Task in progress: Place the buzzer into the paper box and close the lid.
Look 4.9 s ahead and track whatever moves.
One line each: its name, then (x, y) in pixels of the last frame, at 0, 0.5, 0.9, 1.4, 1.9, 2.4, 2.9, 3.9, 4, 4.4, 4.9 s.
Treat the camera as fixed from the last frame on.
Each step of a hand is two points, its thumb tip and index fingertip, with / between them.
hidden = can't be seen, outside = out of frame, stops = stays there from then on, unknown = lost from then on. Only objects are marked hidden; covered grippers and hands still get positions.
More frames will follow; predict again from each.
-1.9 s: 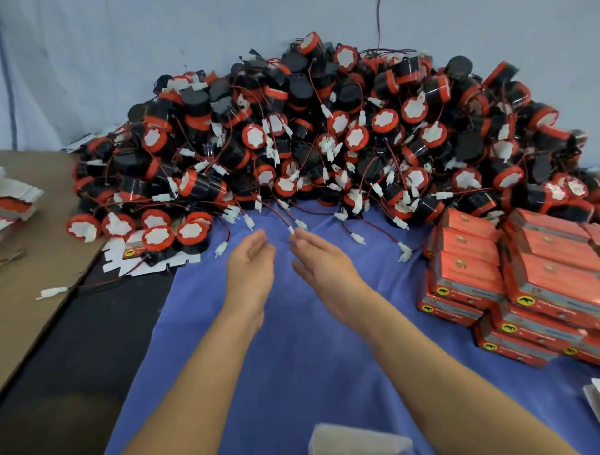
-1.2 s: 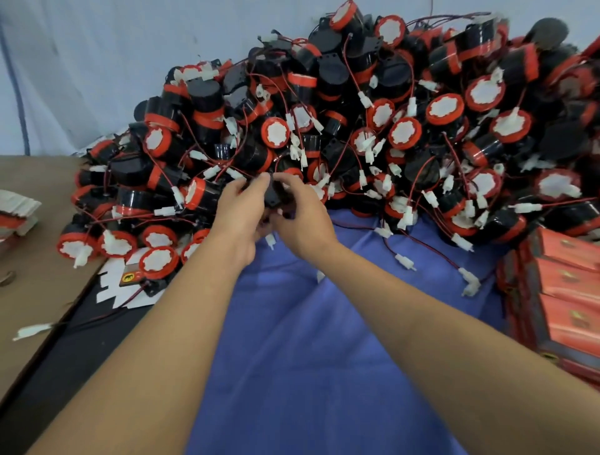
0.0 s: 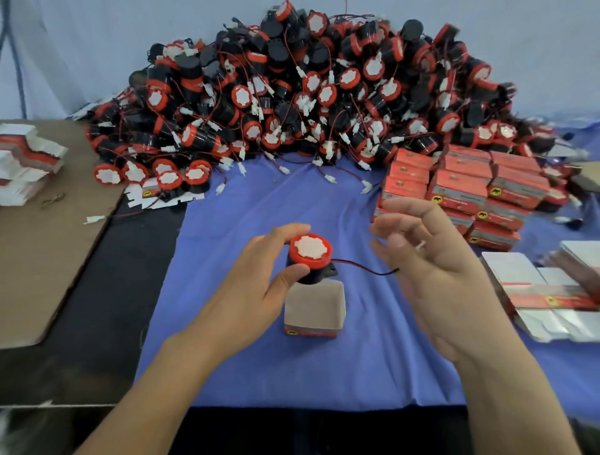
red and black buzzer with wire: (310, 256) (308, 273) (306, 302) (294, 312) (286, 313) (297, 315) (293, 312) (299, 315) stops
red paper box: (315, 311) (315, 311) (315, 311) (310, 307) (311, 292) (306, 308) (306, 301) (308, 305) stops
left hand: (305, 265)/(312, 229) (301, 286)/(302, 261) (286, 318)/(298, 296) (299, 326)/(302, 311) (304, 345)/(294, 295) (308, 337)/(321, 307) (308, 330)/(298, 300) (304, 336)/(314, 303) (305, 334)/(317, 303) (292, 325)/(290, 323) (278, 306)/(284, 289)
right hand: (389, 233)/(387, 207) (453, 243)/(442, 230) (346, 258)/(356, 242) (331, 270)/(323, 266) (295, 295)/(282, 296) (322, 281)/(324, 289) (297, 305)/(294, 304) (322, 287)/(319, 283) (324, 288)/(319, 285) (317, 312)/(298, 303) (327, 320)/(309, 303)

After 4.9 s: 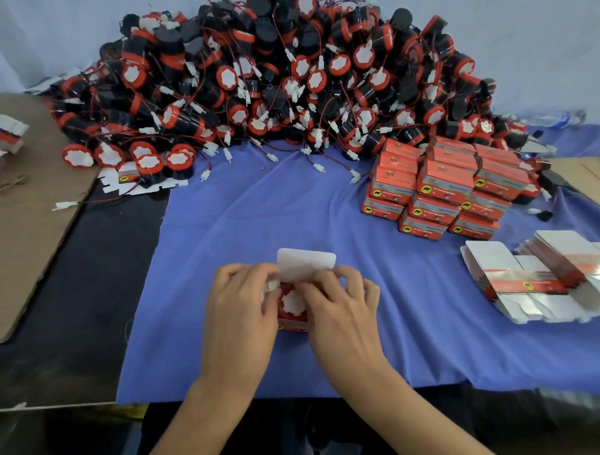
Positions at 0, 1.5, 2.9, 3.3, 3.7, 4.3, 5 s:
red and black buzzer with wire: (293, 302) (309, 299) hidden hidden hidden hidden hidden
red paper box: (298, 296) (309, 291) (314, 303) (313, 306) (311, 304) (332, 244) (406, 129)
left hand: (273, 295)/(280, 277) (287, 281)/(290, 286) (312, 331)/(306, 292) (305, 306)/(313, 285) (294, 321)/(299, 293) (314, 257)/(310, 241) (388, 127)/(391, 127)
right hand: (322, 308)/(304, 291) (306, 301)/(303, 290) (324, 322)/(328, 295) (327, 303)/(321, 282) (332, 315)/(324, 289) (346, 283)/(357, 240) (394, 130)/(428, 137)

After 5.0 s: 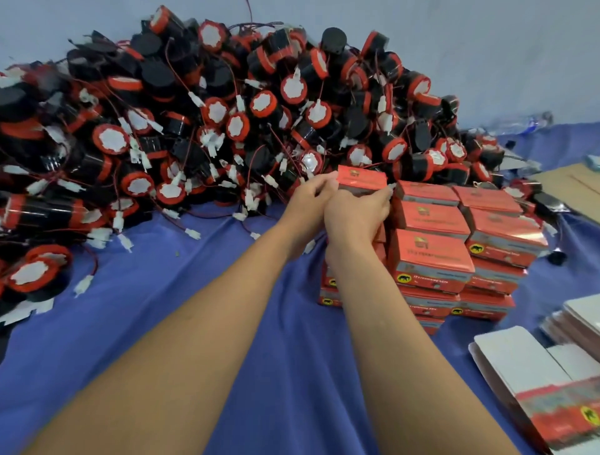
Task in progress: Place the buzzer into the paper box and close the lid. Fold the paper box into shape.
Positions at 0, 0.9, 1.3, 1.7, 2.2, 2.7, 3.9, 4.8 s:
red paper box: (548, 399) (568, 400) (584, 395) (434, 451) outside outside outside outside
left hand: (334, 184)/(340, 179) outside/(545, 437) outside/(575, 453) outside outside unknown
right hand: (343, 188)/(391, 188) outside outside outside/(487, 437) outside unknown

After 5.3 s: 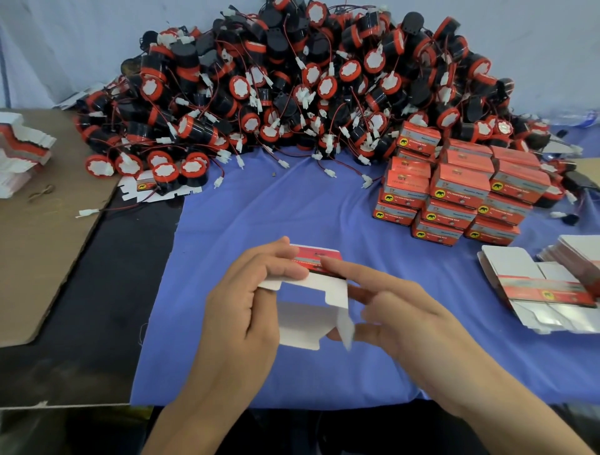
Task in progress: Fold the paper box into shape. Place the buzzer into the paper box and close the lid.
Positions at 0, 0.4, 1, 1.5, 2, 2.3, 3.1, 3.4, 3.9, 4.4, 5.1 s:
red paper box: (309, 296) (314, 289) (318, 289) (324, 293) (338, 283) (331, 290) (344, 275) (324, 273) (306, 313) (307, 299) (307, 299)
left hand: (255, 289)/(304, 275) (265, 284)/(314, 274) (302, 286)/(292, 240) (307, 289)/(300, 248) (326, 294)/(319, 256) (324, 303)/(324, 287) (336, 313)/(319, 256) (314, 320)/(294, 273) (298, 359)/(282, 288) (273, 187)/(278, 175) (274, 147)/(266, 129)
right hand: (358, 307)/(315, 262) (341, 294)/(327, 269) (335, 284)/(323, 259) (343, 276)/(365, 268) (354, 285)/(357, 285) (331, 300)/(348, 257) (329, 318)/(390, 225) (311, 327)/(387, 231) (325, 327)/(337, 283) (303, 191)/(301, 180) (280, 144)/(284, 128)

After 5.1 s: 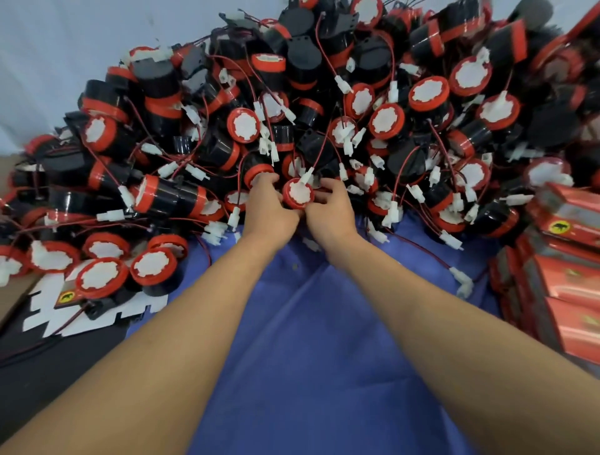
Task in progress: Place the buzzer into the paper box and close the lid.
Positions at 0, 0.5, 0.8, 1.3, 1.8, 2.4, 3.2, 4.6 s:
red and black buzzer with wire: (299, 193) (315, 301) hidden hidden hidden hidden outside hidden
left hand: (297, 214)/(285, 185) (360, 323)/(317, 240) unknown
right hand: (307, 210)/(314, 184) (439, 270)/(414, 290) unknown

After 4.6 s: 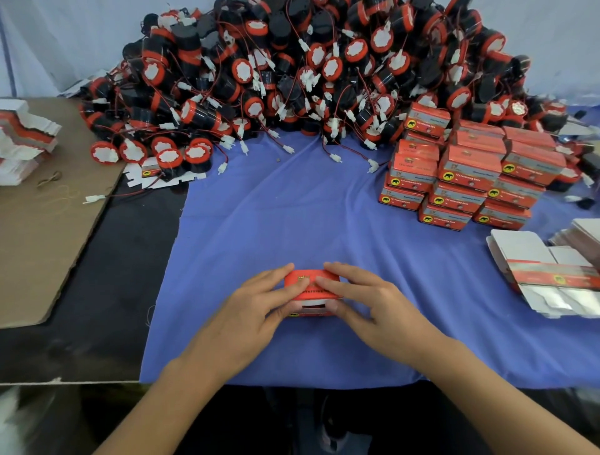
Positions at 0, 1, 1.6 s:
red paper box: (312, 292) (337, 256) (416, 113)
left hand: (295, 304)/(307, 278) (326, 264)/(319, 242) (400, 109)/(408, 103)
right hand: (330, 300)/(317, 276) (359, 284)/(362, 247) (438, 122)/(433, 120)

